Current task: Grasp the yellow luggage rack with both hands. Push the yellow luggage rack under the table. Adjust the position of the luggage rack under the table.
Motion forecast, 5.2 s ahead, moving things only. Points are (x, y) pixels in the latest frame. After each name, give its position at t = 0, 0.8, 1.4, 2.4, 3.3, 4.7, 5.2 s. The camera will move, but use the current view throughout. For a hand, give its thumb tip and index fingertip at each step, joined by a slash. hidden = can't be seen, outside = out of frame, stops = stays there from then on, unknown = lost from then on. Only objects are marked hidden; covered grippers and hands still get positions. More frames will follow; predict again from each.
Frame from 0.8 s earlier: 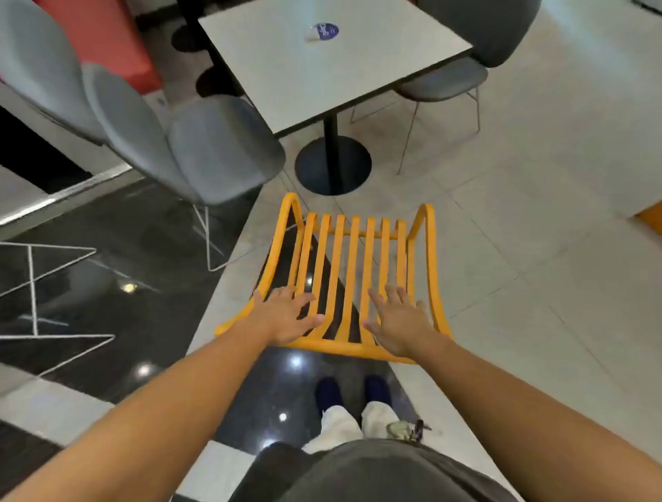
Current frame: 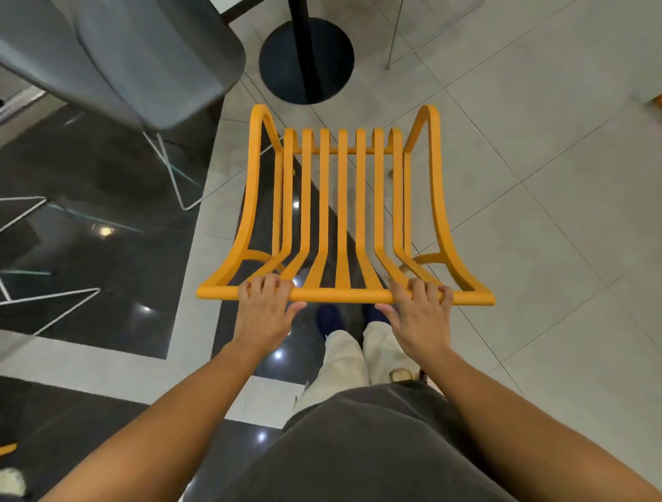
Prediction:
yellow slatted luggage rack: (343, 215) (339, 152) (350, 54) outside outside outside outside
left hand: (300, 300)/(284, 289) (311, 222)/(298, 215) (318, 123)/(305, 120) (326, 29)/(314, 32) (330, 31)/(315, 37) outside/(379, 14) outside/(388, 16)
right hand: (383, 302)/(396, 290) (392, 221)/(413, 217) (396, 112)/(413, 115) (393, 1)/(410, 3) (396, 4)/(410, 8) outside outside

